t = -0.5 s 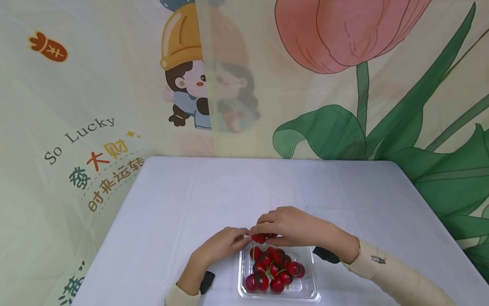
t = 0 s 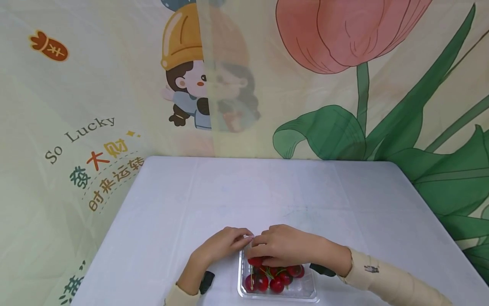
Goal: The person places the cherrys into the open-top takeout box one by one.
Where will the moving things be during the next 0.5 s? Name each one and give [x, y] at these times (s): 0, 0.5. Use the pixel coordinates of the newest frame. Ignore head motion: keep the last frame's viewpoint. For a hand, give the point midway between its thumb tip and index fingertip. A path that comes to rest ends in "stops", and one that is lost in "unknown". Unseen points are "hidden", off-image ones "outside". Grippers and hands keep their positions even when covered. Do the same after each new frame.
right hand: [253, 264] [253, 274]

